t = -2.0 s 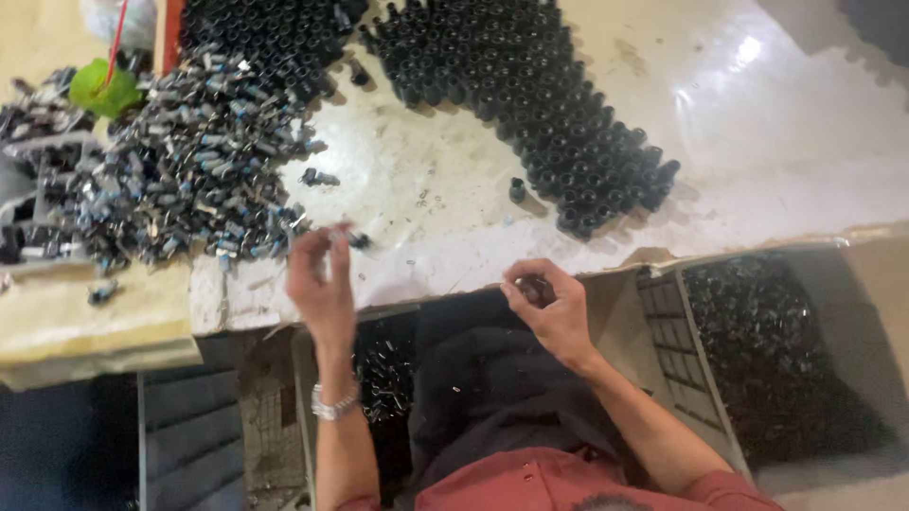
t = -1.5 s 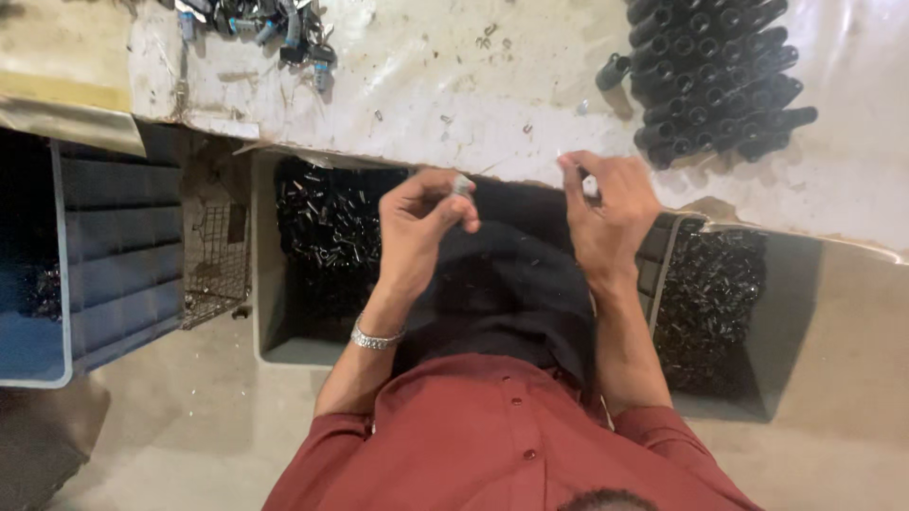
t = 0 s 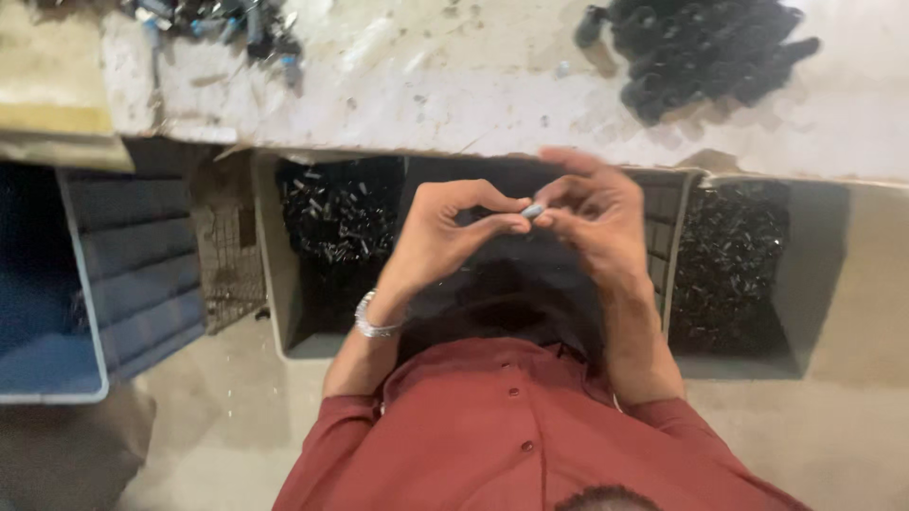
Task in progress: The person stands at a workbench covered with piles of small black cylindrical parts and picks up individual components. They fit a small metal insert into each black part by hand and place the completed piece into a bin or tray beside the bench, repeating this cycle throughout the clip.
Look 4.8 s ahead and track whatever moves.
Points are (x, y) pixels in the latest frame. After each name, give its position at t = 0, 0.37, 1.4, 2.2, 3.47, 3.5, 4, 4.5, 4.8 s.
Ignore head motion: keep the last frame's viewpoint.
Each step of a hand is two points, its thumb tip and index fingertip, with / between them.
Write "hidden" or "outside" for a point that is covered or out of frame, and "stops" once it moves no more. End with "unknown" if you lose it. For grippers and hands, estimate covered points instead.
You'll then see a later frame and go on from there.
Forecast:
blue-grey insert with metal tabs: (533, 212) (646, 190) (537, 207) hidden hidden hidden hidden hidden hidden
blue-grey insert with metal tabs: outside outside hidden hidden (504, 155) (509, 160) (633, 98) (614, 97) (553, 126)
black cylindrical cap: hidden hidden hidden hidden hidden hidden outside outside (518, 120)
left hand: (523, 222)/(519, 212) (592, 49)/(589, 6) (501, 217)/(529, 163) outside (494, 165)/(498, 163) (496, 165)/(497, 163) outside outside (511, 137)/(503, 54)
right hand: (540, 214)/(546, 183) (658, 193)/(636, 176) (523, 207)/(528, 202) (501, 170)/(508, 137) (523, 172)/(527, 158) (524, 176)/(527, 161) (649, 80)/(625, 71) (629, 103)/(617, 50) (569, 142)/(574, 130)

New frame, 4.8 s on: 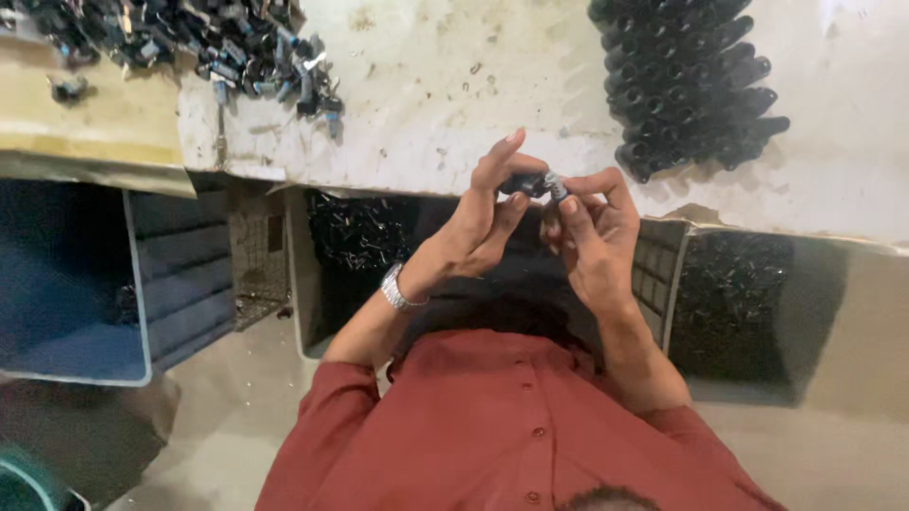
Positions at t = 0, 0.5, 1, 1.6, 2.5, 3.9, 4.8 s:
blue-grey insert with metal tabs: (555, 189) (453, 244) hidden hidden hidden hidden hidden
black cylindrical cap: (525, 185) (442, 229) hidden hidden hidden hidden hidden
blue-grey insert with metal tabs: hidden hidden hidden (492, 172) (505, 198) (524, 197) hidden
black cylindrical cap: outside outside outside outside outside (498, 189) hidden
left hand: (520, 195)/(514, 136) (422, 225)/(431, 175) (326, 145)/(323, 151) (472, 171)/(474, 154) (492, 207)/(486, 209) (500, 191)/(468, 128) (318, 142)/(315, 124)
right hand: (569, 201)/(574, 190) (477, 236)/(469, 218) (473, 150)/(467, 115) (516, 196)/(520, 169) (515, 200)/(514, 188) (539, 202)/(559, 177) (466, 135)/(475, 81)

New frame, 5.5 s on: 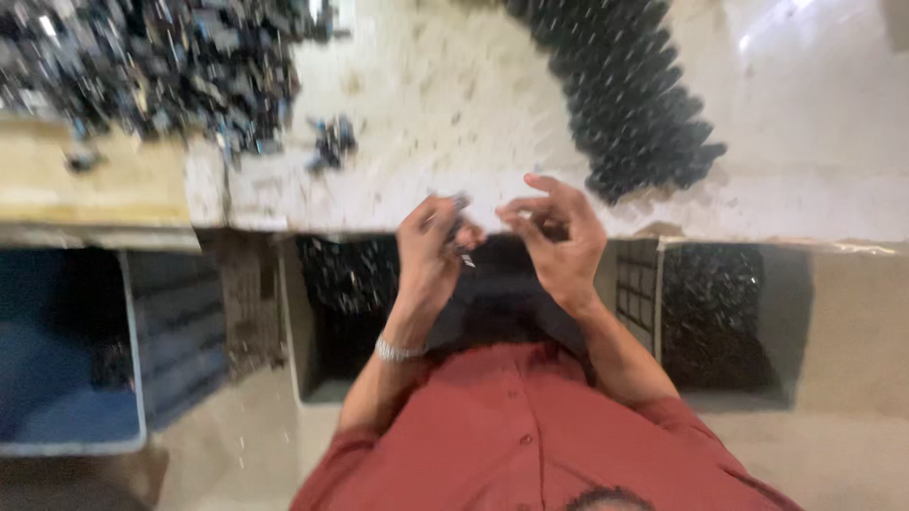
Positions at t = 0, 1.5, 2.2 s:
blue-grey insert with metal tabs: (459, 213) (543, 215) hidden
left hand: (451, 202)/(464, 206) (511, 209)/(511, 194) (343, 258)/(351, 236)
right hand: (512, 217)/(526, 193) (551, 223)/(547, 211) (451, 171)/(453, 124)

